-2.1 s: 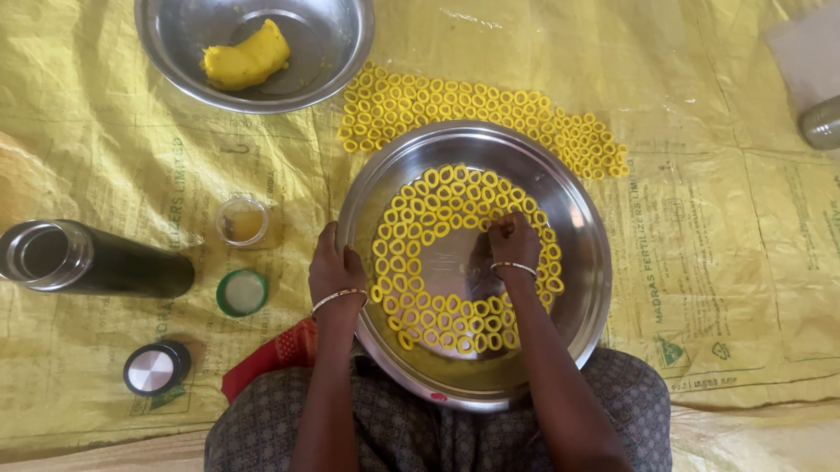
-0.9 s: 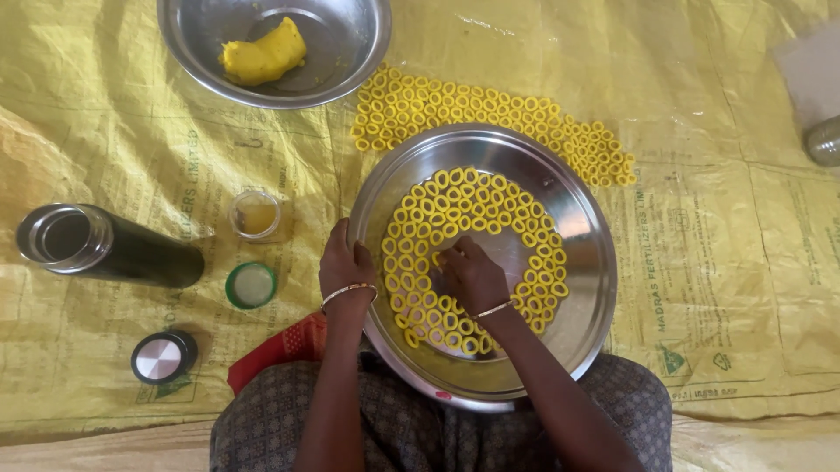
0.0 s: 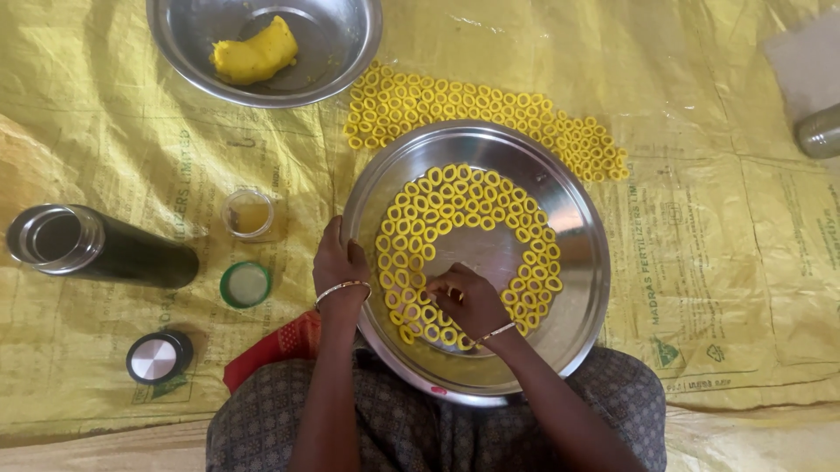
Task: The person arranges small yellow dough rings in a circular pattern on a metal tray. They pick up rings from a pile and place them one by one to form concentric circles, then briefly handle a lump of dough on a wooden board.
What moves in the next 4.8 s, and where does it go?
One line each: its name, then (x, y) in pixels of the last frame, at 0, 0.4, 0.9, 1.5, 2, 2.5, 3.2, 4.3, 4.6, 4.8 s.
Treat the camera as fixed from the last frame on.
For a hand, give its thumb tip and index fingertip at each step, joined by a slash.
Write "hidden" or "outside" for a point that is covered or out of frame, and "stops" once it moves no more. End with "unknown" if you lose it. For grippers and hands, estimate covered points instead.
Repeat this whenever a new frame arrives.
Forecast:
small yellow dough ring: (396, 317) (396, 317) (396, 317) (399, 317) (436, 272) (431, 266) stops
small yellow dough ring: (407, 334) (407, 334) (407, 334) (407, 334) (407, 334) (407, 334) (406, 335) (440, 282) stops
right hand: (431, 295)/(429, 291) (443, 291)/(439, 284) (469, 296)/(451, 288) (397, 324)/(402, 318) (440, 279)/(443, 272) (436, 278)/(432, 267) (404, 341)/(409, 333) (449, 283)/(444, 275) (448, 311)/(436, 301) (428, 322)/(413, 310)

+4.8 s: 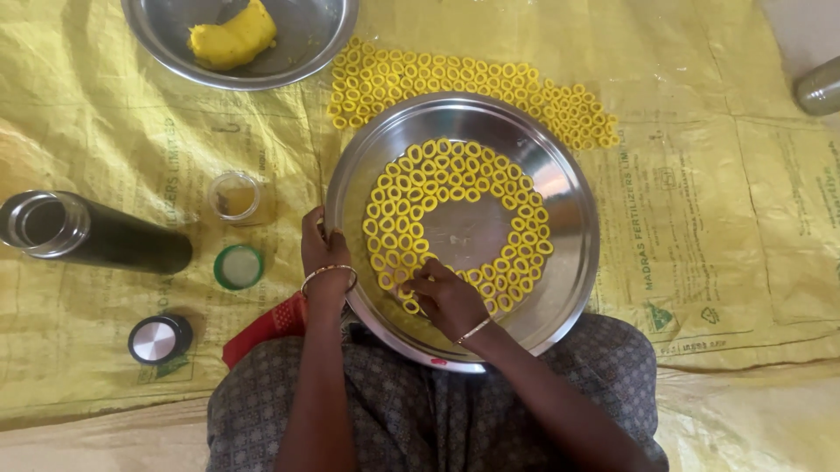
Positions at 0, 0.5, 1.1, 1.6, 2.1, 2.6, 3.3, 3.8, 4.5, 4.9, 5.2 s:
round steel tray of dough rings: (462, 232) (461, 234) (461, 235) (467, 234) (562, 201) (666, 227) (650, 233) (635, 210) stops
steel mixing bowl: (239, 8) (239, 8) (239, 8) (239, 8) (239, 8) (239, 8) (239, 8) (239, 8) (238, 46) (245, 65) (245, 65)
lump of yellow dough: (234, 38) (234, 38) (234, 38) (234, 38) (234, 38) (234, 38) (234, 38) (234, 38) (234, 38) (229, 104) (219, 38)
left hand: (336, 233)/(325, 212) (337, 233)/(325, 213) (344, 242)/(329, 225) (347, 247)/(347, 249) (455, 226)/(441, 205) (529, 248)/(526, 233) (373, 265)/(378, 232) (359, 231)/(347, 215) (337, 223)/(329, 205) stops
right hand: (420, 301)/(404, 289) (447, 267)/(438, 256) (569, 236)/(576, 233) (571, 238)/(570, 236) (646, 241)/(644, 243) (734, 302)/(733, 310) (701, 294)/(702, 305) (394, 170)/(394, 152) (289, 145)/(265, 131) (250, 129)/(189, 94) (199, 48)/(189, 5)

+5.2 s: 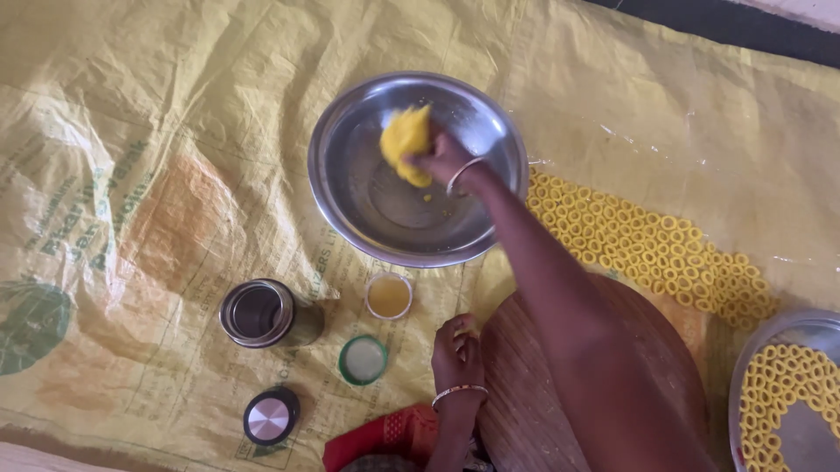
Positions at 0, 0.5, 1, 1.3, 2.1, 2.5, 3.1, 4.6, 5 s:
lump of yellow dough: (408, 144) (399, 171) (511, 131) (545, 206) (536, 369) (536, 369) (536, 369) (607, 386) (594, 385)
left hand: (471, 337)/(465, 317) (475, 339)/(468, 319) (482, 338)/(480, 323) (477, 330)/(478, 317) (479, 329)/(479, 320) (485, 332)/(487, 319) (506, 342)/(502, 325) (594, 433)/(571, 360) (599, 433)/(571, 365)
right hand: (398, 158)/(399, 121) (399, 190)/(407, 149) (528, 130)/(518, 116) (544, 219)/(546, 177) (442, 203)/(442, 197) (424, 190)/(418, 185) (588, 332)/(586, 327) (608, 375)/(631, 345) (591, 347)/(600, 333)

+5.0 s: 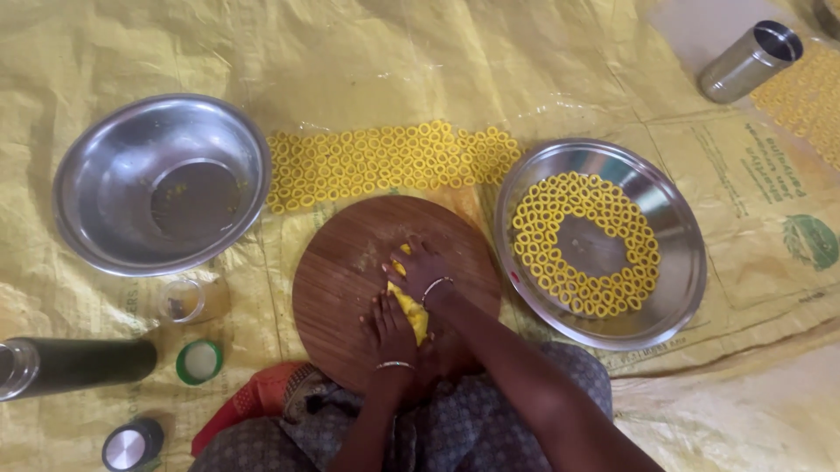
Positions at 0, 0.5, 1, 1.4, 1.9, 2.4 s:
lump of yellow dough: (408, 298) (403, 284) (402, 290) (400, 261) (407, 290) (407, 294)
left hand: (433, 331)/(386, 292) (433, 329)/(383, 289) (404, 376)/(357, 303) (404, 361)/(361, 298) (385, 321)/(360, 288) (360, 295)/(361, 297)
right hand: (385, 271)/(392, 256) (387, 263)/(394, 243) (375, 295)/(387, 265) (377, 236)/(395, 235) (397, 322)/(395, 278) (399, 338)/(391, 301)

